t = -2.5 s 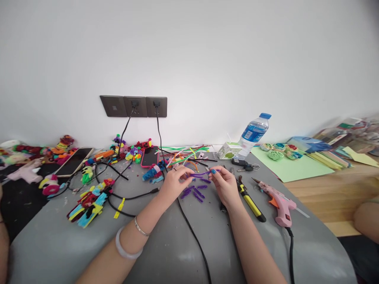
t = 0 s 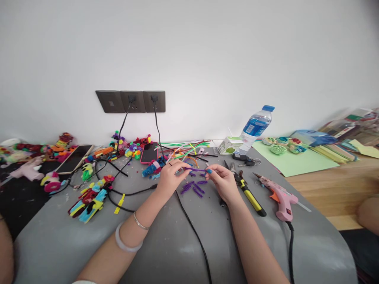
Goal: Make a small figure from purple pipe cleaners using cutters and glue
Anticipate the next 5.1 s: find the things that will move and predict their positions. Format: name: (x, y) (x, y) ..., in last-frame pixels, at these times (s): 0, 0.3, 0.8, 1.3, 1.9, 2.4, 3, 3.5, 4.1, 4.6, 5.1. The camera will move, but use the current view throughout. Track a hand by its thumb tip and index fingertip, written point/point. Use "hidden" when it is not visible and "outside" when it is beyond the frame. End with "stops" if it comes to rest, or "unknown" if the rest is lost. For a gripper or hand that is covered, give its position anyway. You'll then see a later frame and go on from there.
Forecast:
right hand: (208, 169)/(206, 171) (207, 170)/(205, 171) (206, 170)/(204, 172) (205, 171)/(203, 172) (204, 171)/(202, 173) (205, 170)/(204, 170) (202, 172)/(202, 174) (200, 173)/(202, 176) (200, 172)/(201, 173) stops

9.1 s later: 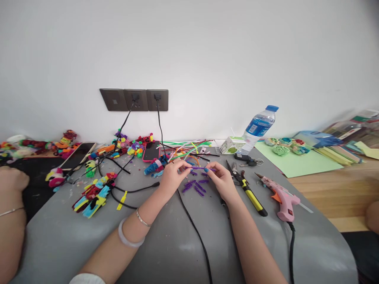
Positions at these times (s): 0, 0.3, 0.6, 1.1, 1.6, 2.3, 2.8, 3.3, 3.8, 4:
left hand: (188, 169)/(191, 169) (189, 169)/(190, 172) (190, 171)/(190, 175) (189, 170)/(190, 172) (190, 169)/(192, 171) (190, 170)/(191, 173) (190, 171)/(188, 175) (189, 172)/(186, 176) stops

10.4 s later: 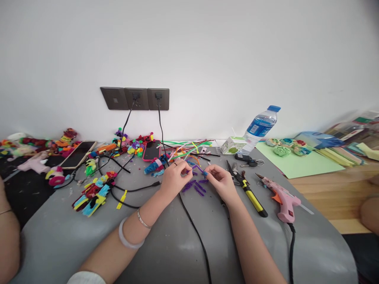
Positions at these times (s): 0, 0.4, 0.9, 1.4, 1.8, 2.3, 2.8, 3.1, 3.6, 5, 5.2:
left hand: (188, 170)/(189, 174) (189, 171)/(190, 175) (190, 172)/(191, 177) (193, 171)/(195, 171) (198, 170)/(197, 170) (203, 175)/(201, 174) (204, 176)/(203, 179) (203, 175)/(201, 179) (200, 172)/(199, 174) (200, 172)/(199, 170) (200, 172)/(199, 170)

